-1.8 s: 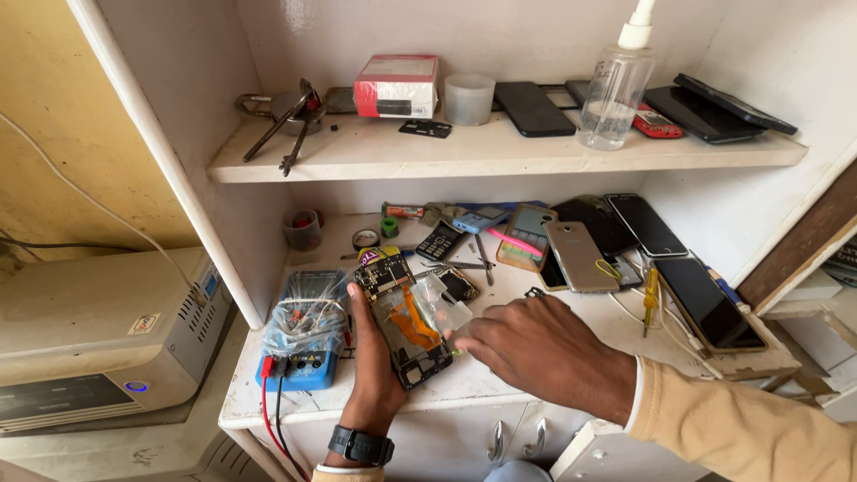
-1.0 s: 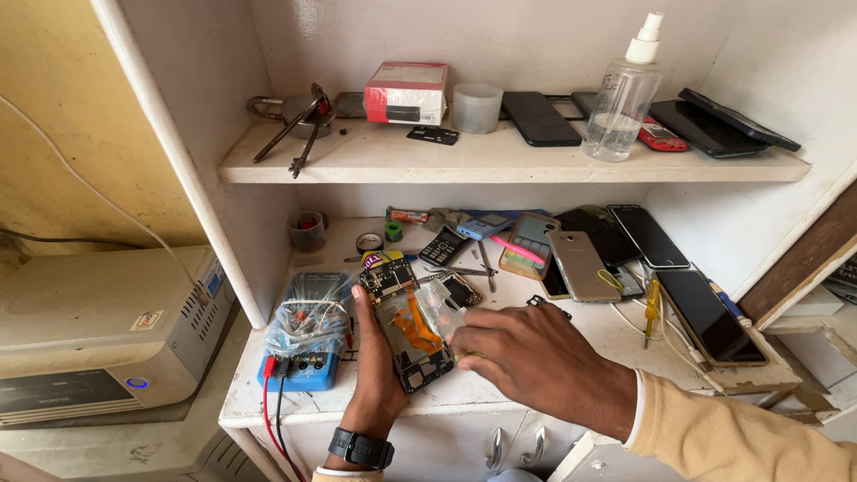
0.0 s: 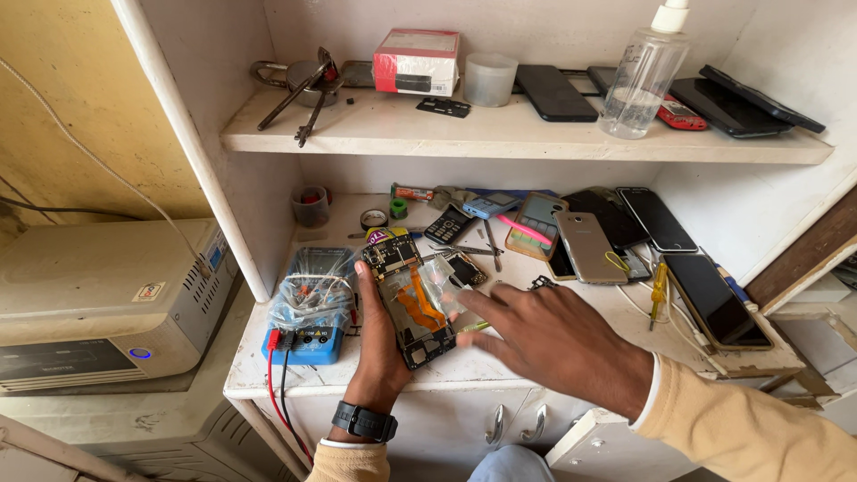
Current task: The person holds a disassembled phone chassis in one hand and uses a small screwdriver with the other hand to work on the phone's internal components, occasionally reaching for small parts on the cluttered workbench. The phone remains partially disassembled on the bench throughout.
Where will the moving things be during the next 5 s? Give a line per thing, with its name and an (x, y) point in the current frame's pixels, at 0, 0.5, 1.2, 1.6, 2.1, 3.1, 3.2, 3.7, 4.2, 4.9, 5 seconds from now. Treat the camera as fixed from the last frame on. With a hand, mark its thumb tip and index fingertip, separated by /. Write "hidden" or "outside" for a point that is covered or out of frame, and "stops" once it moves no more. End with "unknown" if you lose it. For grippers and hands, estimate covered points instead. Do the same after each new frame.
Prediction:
disassembled phone chassis with orange flex cable: (408, 303) (40, 341) outside outside outside outside outside outside outside outside outside
small yellow-green screwdriver: (475, 328) (129, 368) outside outside outside outside outside outside outside outside outside
left hand: (354, 259)/(427, 253) outside/(101, 273) outside outside outside outside outside outside outside outside outside
right hand: (478, 339)/(475, 312) (132, 370)/(152, 356) outside outside outside outside outside outside outside outside outside

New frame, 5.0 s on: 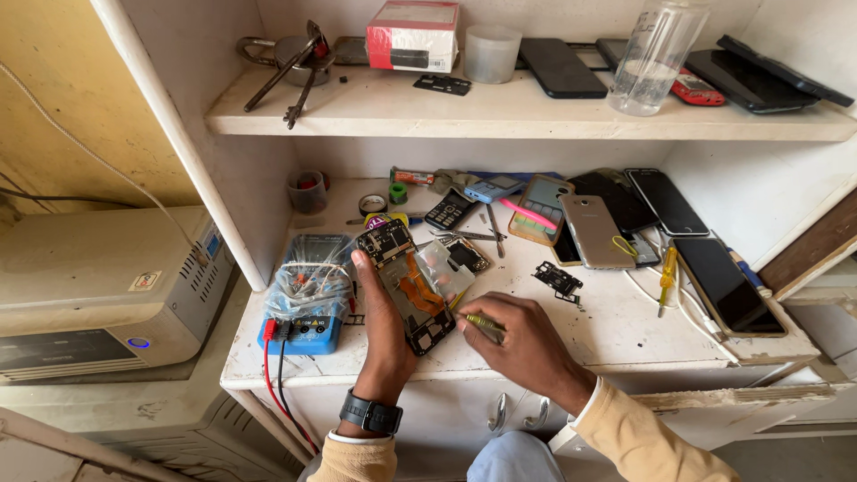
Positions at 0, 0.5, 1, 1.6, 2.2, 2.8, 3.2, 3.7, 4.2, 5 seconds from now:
disassembled phone chassis with orange flex cable: (406, 288) (418, 288) (432, 274) (443, 275) (525, 291) (512, 273) (530, 278) (511, 280) (486, 272) (532, 155)
small yellow-green screwdriver: (482, 323) (498, 317) (492, 302) (503, 301) (587, 311) (577, 295) (592, 298) (565, 299) (548, 295) (600, 187)
left hand: (346, 239)/(418, 232) (361, 242)/(425, 226) (390, 231)/(443, 224) (403, 240)/(452, 231) (489, 257)/(527, 247) (474, 236)/(514, 227) (491, 244)/(532, 235) (474, 244)/(516, 236) (446, 244)/(492, 238) (490, 123)/(536, 127)
right hand: (459, 322)/(459, 313) (465, 323)/(465, 309) (473, 309)/(474, 300) (483, 308)/(484, 297) (565, 318)/(564, 309) (549, 296)/(550, 289) (570, 302)/(571, 295) (544, 302)/(547, 297) (531, 301)/(533, 294) (582, 193)/(585, 187)

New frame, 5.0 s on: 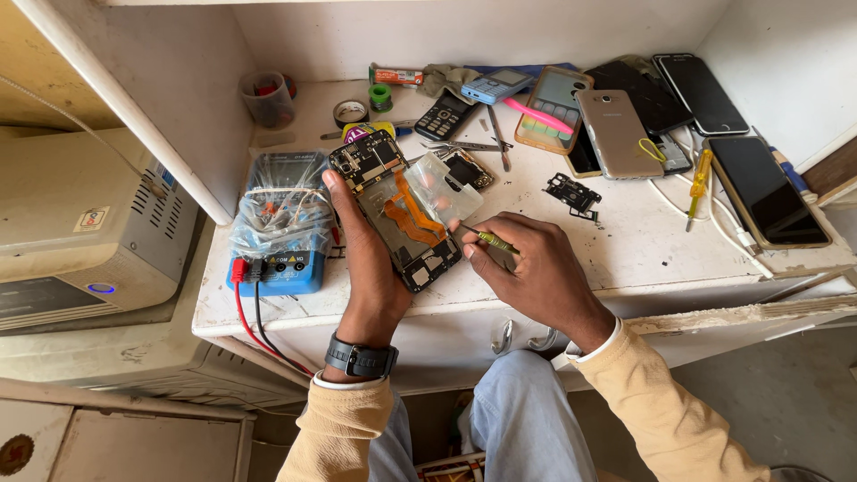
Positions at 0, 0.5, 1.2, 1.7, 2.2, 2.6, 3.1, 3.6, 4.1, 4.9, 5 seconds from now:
disassembled phone chassis with orange flex cable: (395, 212) (484, 201) (591, 216) (666, 222) (707, 188) (749, 176) (809, 160) (823, 164) (838, 158) outside outside
small yellow-green screwdriver: (493, 241) (582, 229) (689, 241) (758, 249) (787, 213) (831, 202) outside outside outside outside outside
left hand: (322, 179)/(403, 163) (420, 167)/(487, 150) (536, 180)/(592, 161) (617, 190)/(665, 168) (671, 162)/(705, 147) (714, 148)/(744, 132) (778, 128)/(803, 114) (797, 134)/(813, 116) (813, 127)/(827, 112) (835, 102)/(842, 92) (835, 100)/(842, 90)
right hand: (470, 252)/(475, 239) (556, 237)/(559, 225) (665, 250)/(666, 239) (736, 260)/(733, 247) (766, 221)/(762, 212) (806, 209)/(804, 202) outside outside outside outside outside

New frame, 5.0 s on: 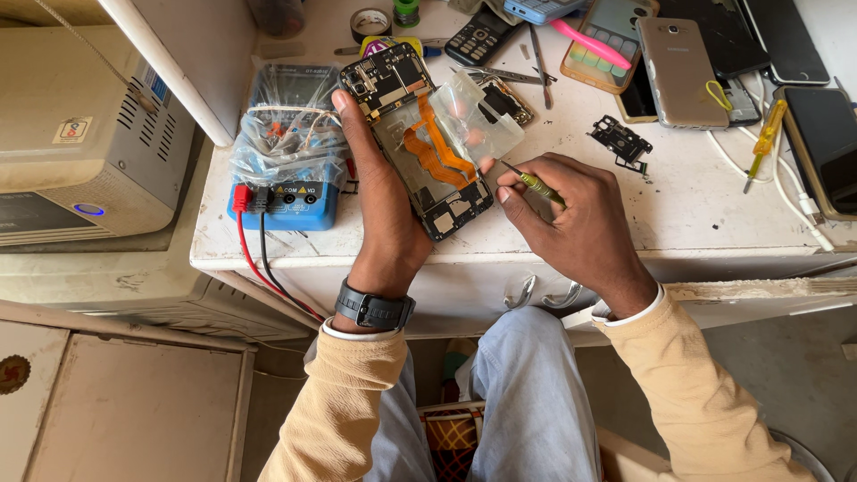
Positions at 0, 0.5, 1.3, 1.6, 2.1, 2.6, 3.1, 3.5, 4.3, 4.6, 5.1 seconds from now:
disassembled phone chassis with orange flex cable: (416, 143) (439, 137) (454, 149) (452, 150) (439, 157) (434, 159) (466, 167) (471, 173) (620, 250) (657, 260) (698, 281)
small yellow-green screwdriver: (536, 185) (560, 180) (578, 193) (578, 194) (568, 202) (571, 206) (607, 206) (599, 196) (711, 251) (767, 254) (796, 265)
left hand: (328, 98)/(426, 84) (351, 91)/(448, 76) (370, 106)/(463, 86) (366, 105)/(463, 86) (348, 110)/(452, 93) (336, 113)/(446, 92) (376, 124)/(476, 100) (396, 132)/(484, 110) (572, 208)/(625, 183) (618, 223)/(658, 194) (660, 235)/(712, 205)
right hand: (505, 191)/(509, 182) (528, 187)/(532, 177) (546, 200)/(548, 189) (544, 200)/(547, 190) (536, 208)/(539, 197) (535, 210)/(539, 200) (567, 210)/(574, 196) (564, 208)/(585, 172) (689, 263)/(712, 259) (737, 274)/(752, 248) (762, 297)/(788, 218)

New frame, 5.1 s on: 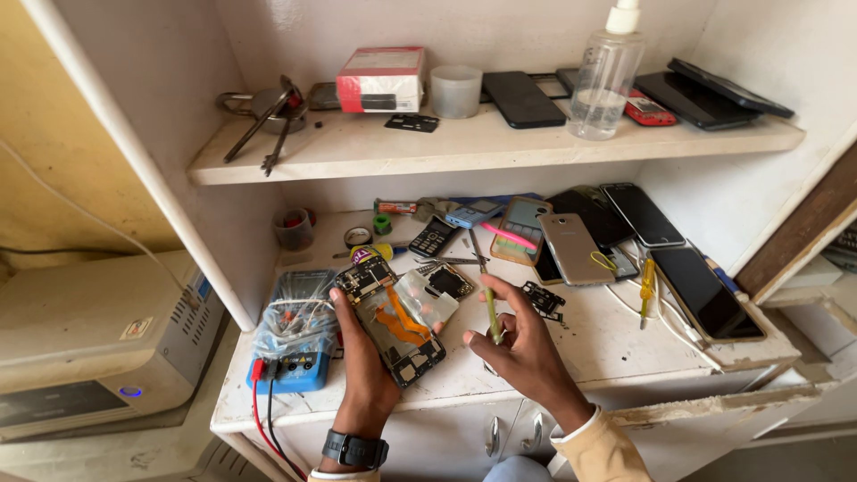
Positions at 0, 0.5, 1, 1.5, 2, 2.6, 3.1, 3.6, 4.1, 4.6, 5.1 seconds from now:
disassembled phone chassis with orange flex cable: (390, 321) (399, 298) (404, 267) (406, 259) (409, 261) (408, 259) (404, 257) (395, 256) (381, 242) (372, 244) (363, 259)
small yellow-green screwdriver: (491, 312) (512, 287) (482, 267) (474, 273) (478, 279) (478, 276) (466, 277) (457, 275) (436, 264) (420, 280) (421, 294)
left hand: (328, 281)/(397, 267) (336, 256)/(409, 245) (343, 237)/(404, 221) (352, 228)/(414, 220) (355, 228)/(415, 219) (354, 225)/(415, 218) (347, 218)/(406, 209) (331, 213)/(398, 200) (307, 197)/(376, 176) (298, 202)/(366, 183) (288, 221)/(358, 200)
right hand: (469, 339)/(480, 277) (509, 269)/(484, 281) (473, 265)/(461, 274) (466, 278)/(454, 285) (469, 284)/(457, 290) (468, 279)/(456, 286) (450, 293)/(448, 282) (452, 290)/(448, 277) (429, 269)/(429, 254) (437, 286)/(430, 273) (437, 297)/(430, 284)

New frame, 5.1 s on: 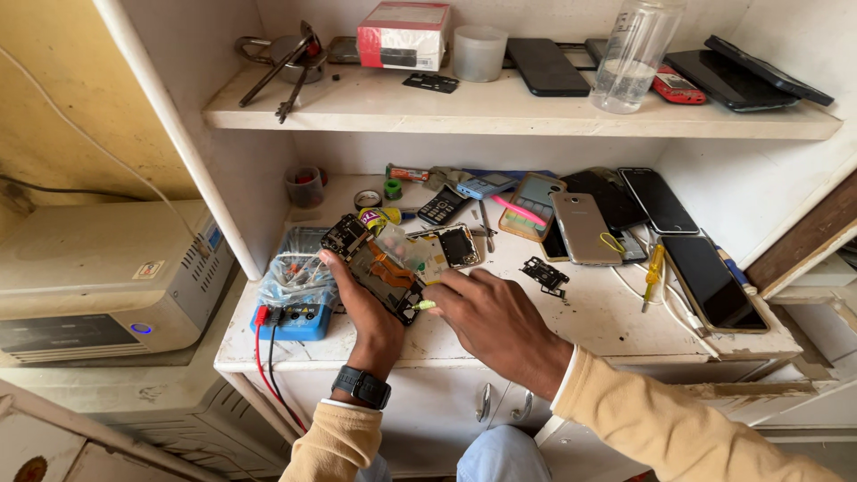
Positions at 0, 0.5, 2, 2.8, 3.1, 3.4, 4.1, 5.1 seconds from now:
disassembled phone chassis with orange flex cable: (375, 269) (367, 268) (350, 275) (344, 278) (347, 277) (347, 269) (344, 273) (334, 263)
small yellow-green screwdriver: (427, 304) (417, 300) (400, 307) (401, 314) (413, 305) (395, 313) (486, 289) (521, 252)
left hand: (306, 230)/(374, 210) (300, 229)/(369, 209) (282, 234)/(352, 213) (279, 242)/(346, 220) (279, 238)/(350, 221) (284, 240)/(349, 221) (279, 237)/(341, 215) (270, 226)/(333, 205)
right hand: (442, 309)/(436, 295) (424, 313)/(429, 297) (400, 326)/(400, 294) (408, 328)/(406, 305) (398, 324)/(403, 305) (390, 320)/(386, 304) (469, 294)/(473, 283) (514, 281)/(515, 240)

